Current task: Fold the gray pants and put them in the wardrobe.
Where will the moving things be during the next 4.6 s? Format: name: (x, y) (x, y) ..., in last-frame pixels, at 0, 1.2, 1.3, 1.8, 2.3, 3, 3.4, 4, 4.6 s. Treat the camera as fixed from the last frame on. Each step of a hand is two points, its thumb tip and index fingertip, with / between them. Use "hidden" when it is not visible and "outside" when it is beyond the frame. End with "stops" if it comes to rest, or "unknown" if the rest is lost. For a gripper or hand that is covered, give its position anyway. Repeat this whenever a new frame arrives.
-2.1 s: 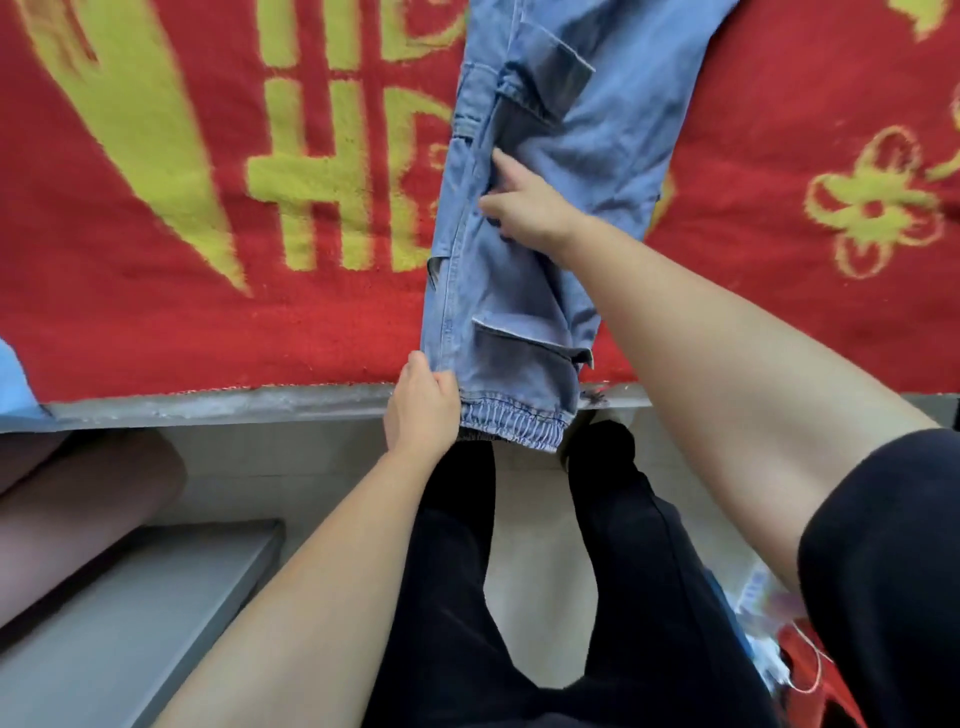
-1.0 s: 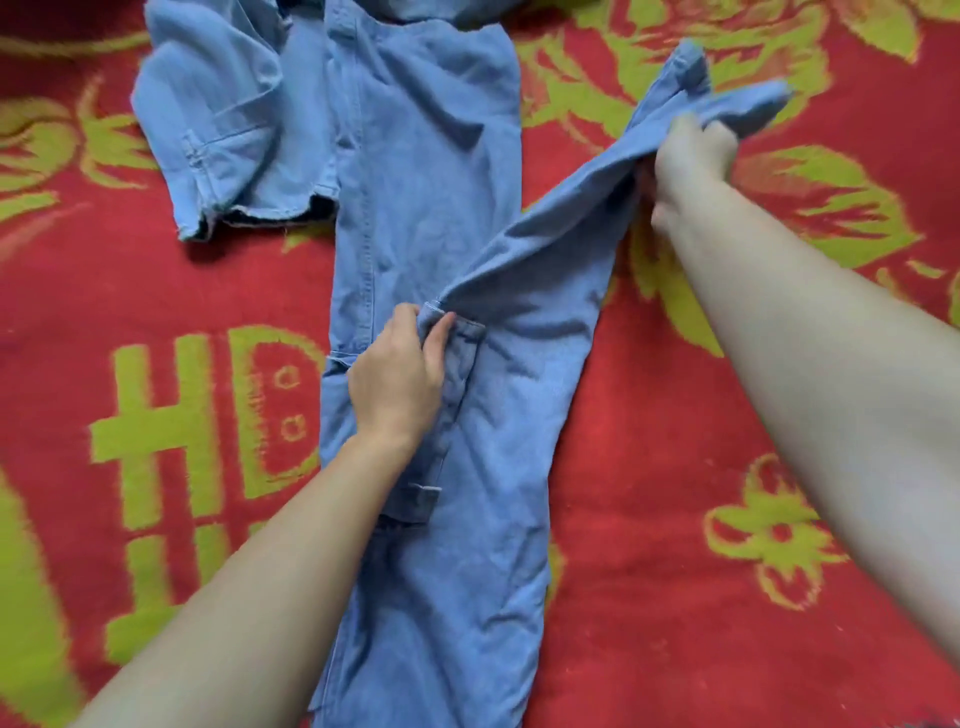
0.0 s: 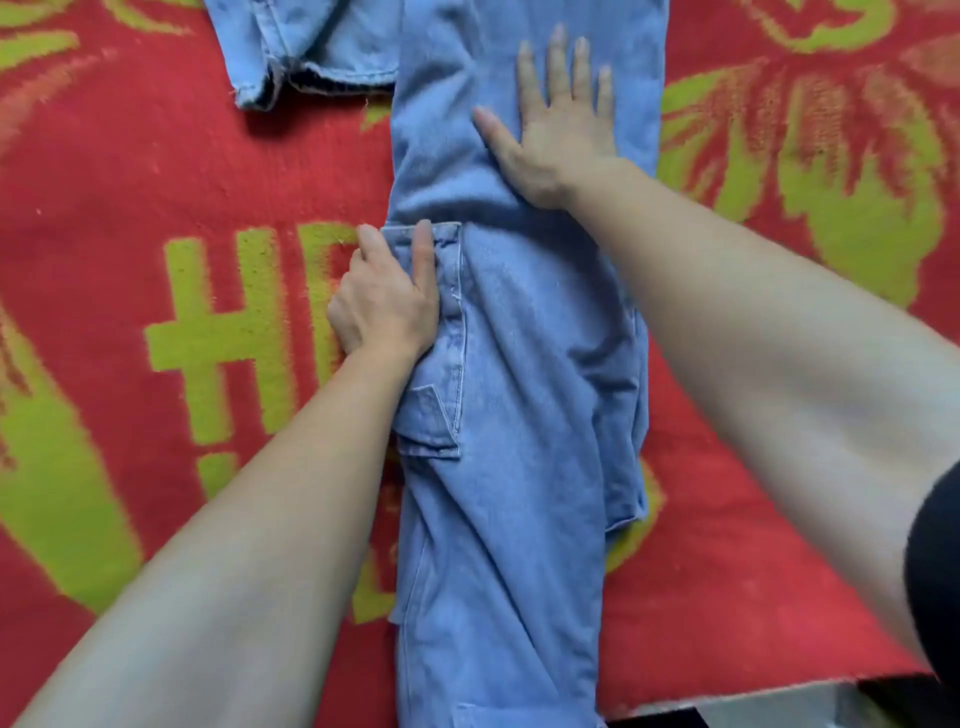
gray-blue cargo pants with elastic waist: (518, 323) outside outside outside (567, 573) (581, 619) outside (594, 612) (571, 530)
left hand: (418, 227)/(373, 244) outside outside outside (522, 671)/(533, 591) outside/(553, 709) outside (439, 500)/(423, 472) (528, 554)/(505, 535)
right hand: (486, 111)/(533, 50) outside outside outside (599, 700)/(595, 589) outside/(645, 703) outside (716, 513)/(753, 406) (645, 557)/(638, 536)

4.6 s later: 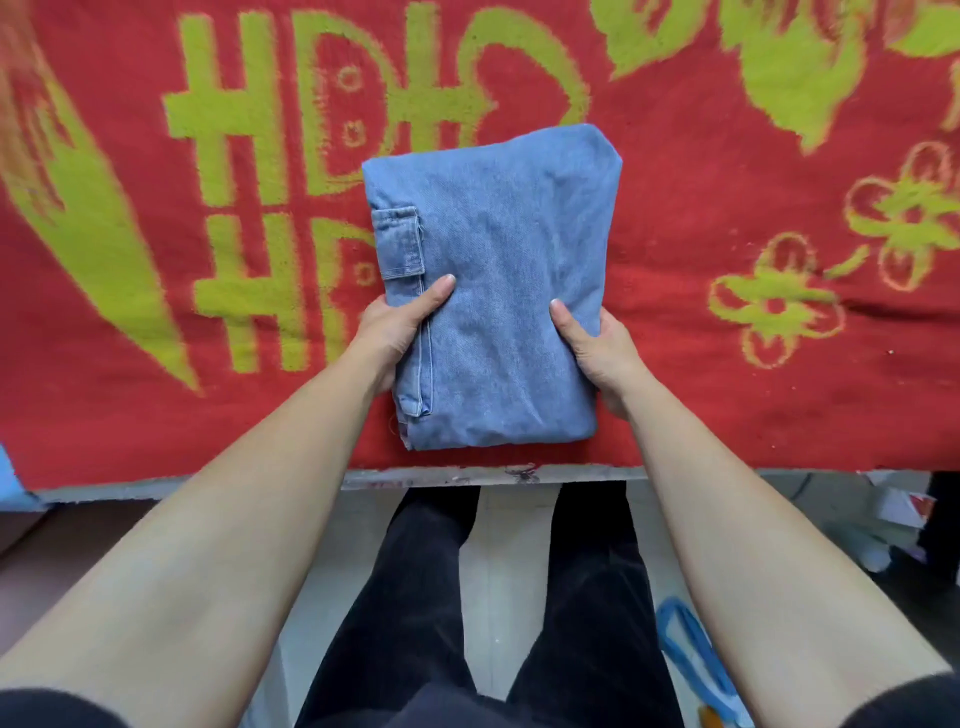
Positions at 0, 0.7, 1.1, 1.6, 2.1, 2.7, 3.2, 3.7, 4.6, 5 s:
gray-blue cargo pants with elastic waist: (495, 285) (757, 333) hidden hidden hidden hidden hidden hidden hidden hidden

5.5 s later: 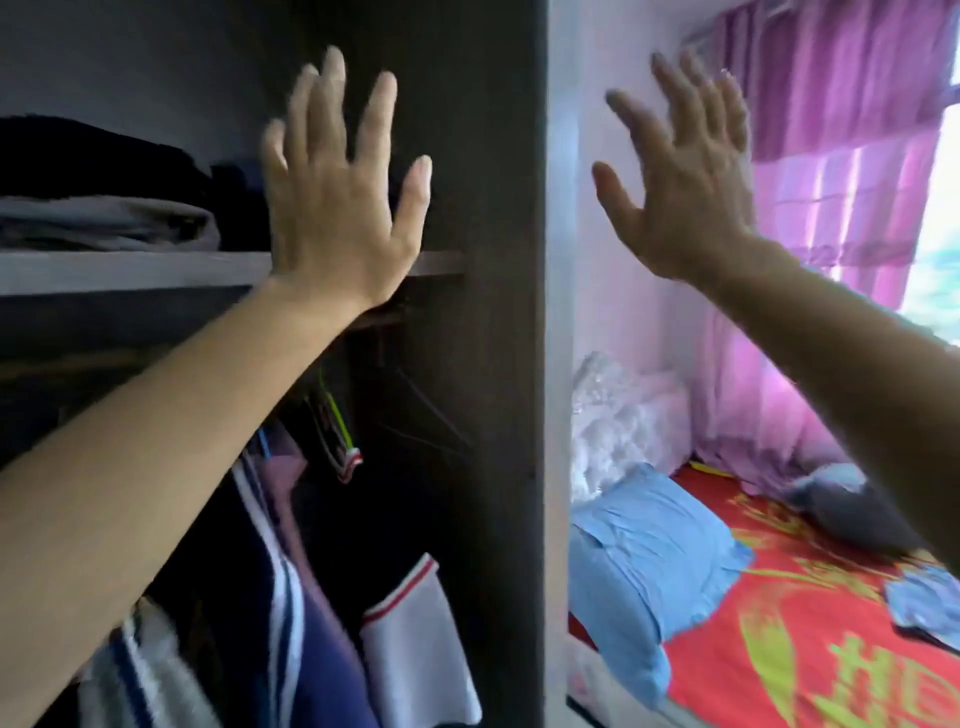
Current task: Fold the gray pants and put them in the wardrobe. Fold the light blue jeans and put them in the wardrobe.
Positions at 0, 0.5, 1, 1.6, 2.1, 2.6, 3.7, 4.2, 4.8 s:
light blue ripped jeans: (926, 603) (926, 603) (926, 603) (926, 603) (954, 629) (956, 625) outside outside outside
left hand: (420, 156)/(380, 74) outside outside outside/(953, 636) outside/(945, 687) (932, 643)/(923, 641) outside outside outside
right hand: (604, 157)/(622, 88) outside outside outside outside outside outside outside outside

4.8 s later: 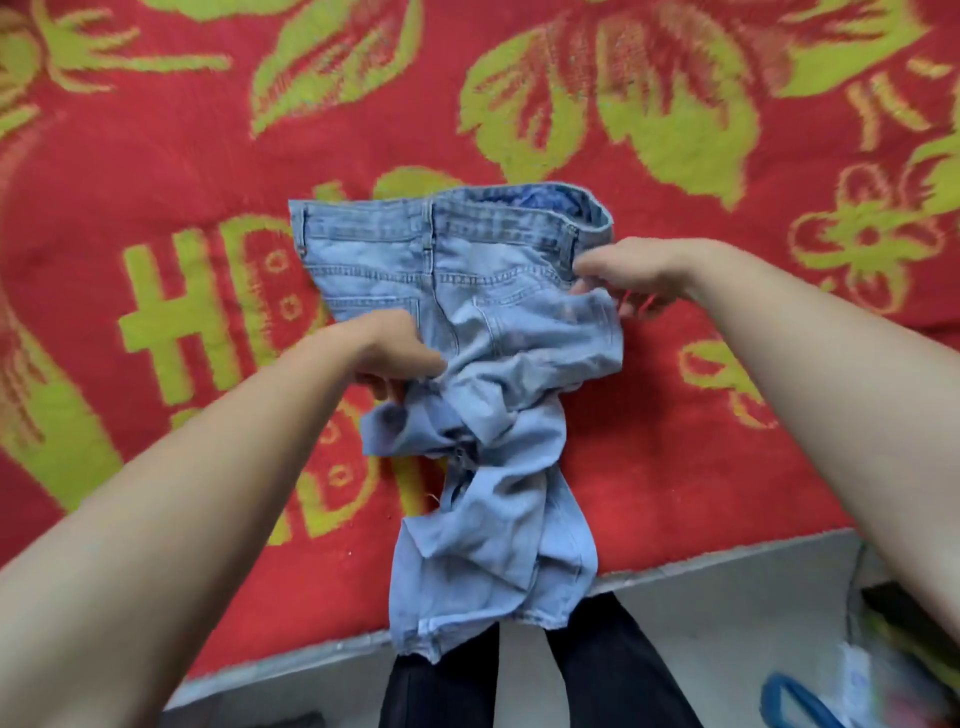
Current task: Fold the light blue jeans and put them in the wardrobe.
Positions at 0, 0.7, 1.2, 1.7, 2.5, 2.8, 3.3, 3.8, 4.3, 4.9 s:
light blue ripped jeans: (480, 398) (483, 433) hidden hidden (477, 358) (469, 450) (475, 456) (503, 454) (376, 370) (330, 324)
left hand: (432, 362)/(405, 379) (351, 307)/(348, 309) unknown
right hand: (574, 284)/(583, 308) (621, 307)/(613, 311) unknown

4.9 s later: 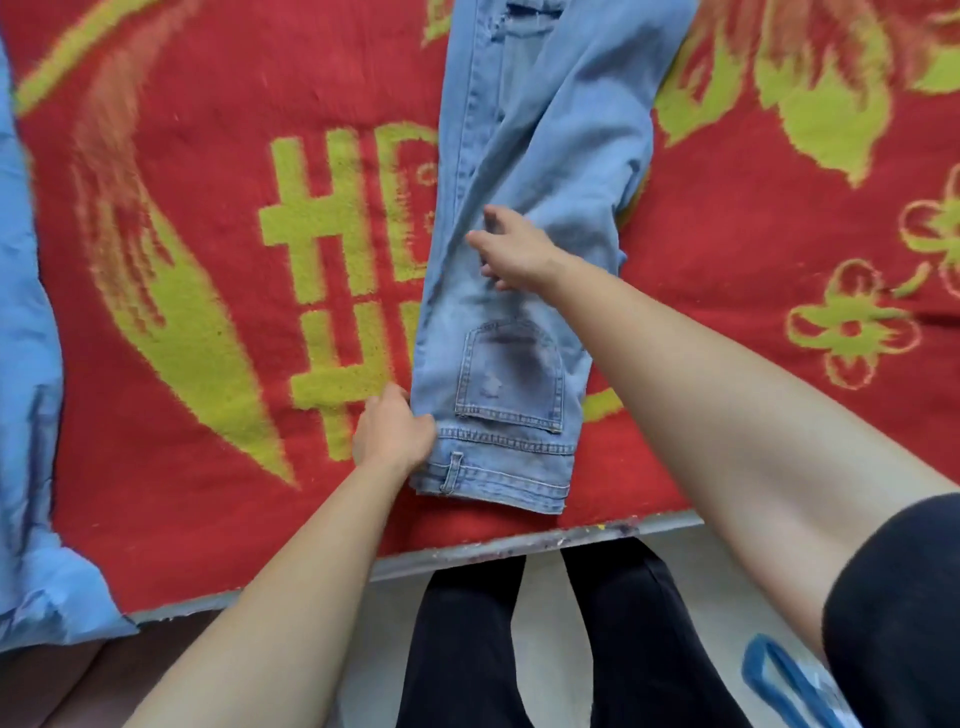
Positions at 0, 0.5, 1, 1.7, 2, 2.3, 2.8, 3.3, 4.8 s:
light blue ripped jeans: (525, 225) (542, 192) (563, 107) (527, 149) (518, 217) (521, 248) (525, 319) (558, 336) (532, 287)
left hand: (417, 413)/(405, 409) (523, 117)/(493, 126) (493, 72)/(474, 109) (452, 99)/(439, 125) (456, 116)/(433, 137) (451, 346)/(420, 368) (466, 482)/(436, 492) (456, 384)/(486, 398) (456, 283)/(421, 226)
right hand: (472, 234)/(482, 210) outside outside outside (514, 109)/(523, 60) (536, 340)/(600, 305) (555, 497)/(557, 497) (670, 378)/(638, 395) (625, 268)/(632, 206)

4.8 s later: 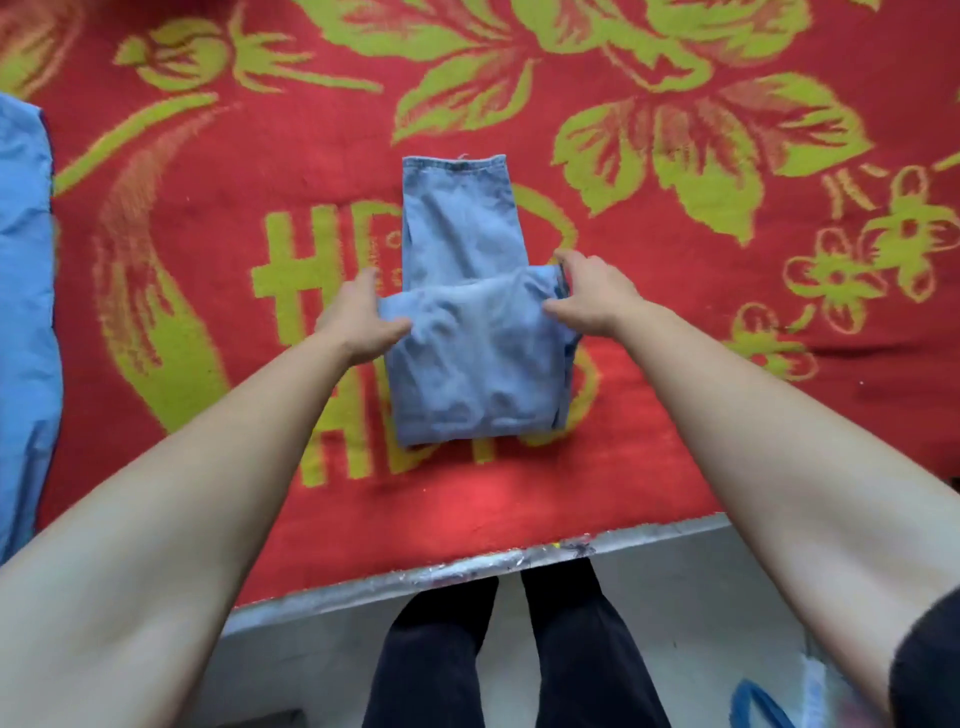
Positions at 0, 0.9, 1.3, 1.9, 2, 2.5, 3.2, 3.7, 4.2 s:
light blue ripped jeans: (477, 330) (485, 321) (507, 381) (478, 336) (479, 332) (473, 337) outside hidden hidden
left hand: (413, 327)/(385, 283) (449, 421)/(443, 371) (428, 372)/(416, 379) (456, 372)/(409, 386) (459, 362)/(425, 385) (458, 368)/(450, 369) unknown
right hand: (550, 313)/(556, 266) (544, 405)/(529, 370) (564, 342)/(581, 340) (524, 378)/(583, 333) (515, 368)/(582, 339) (505, 374)/(519, 355) unknown

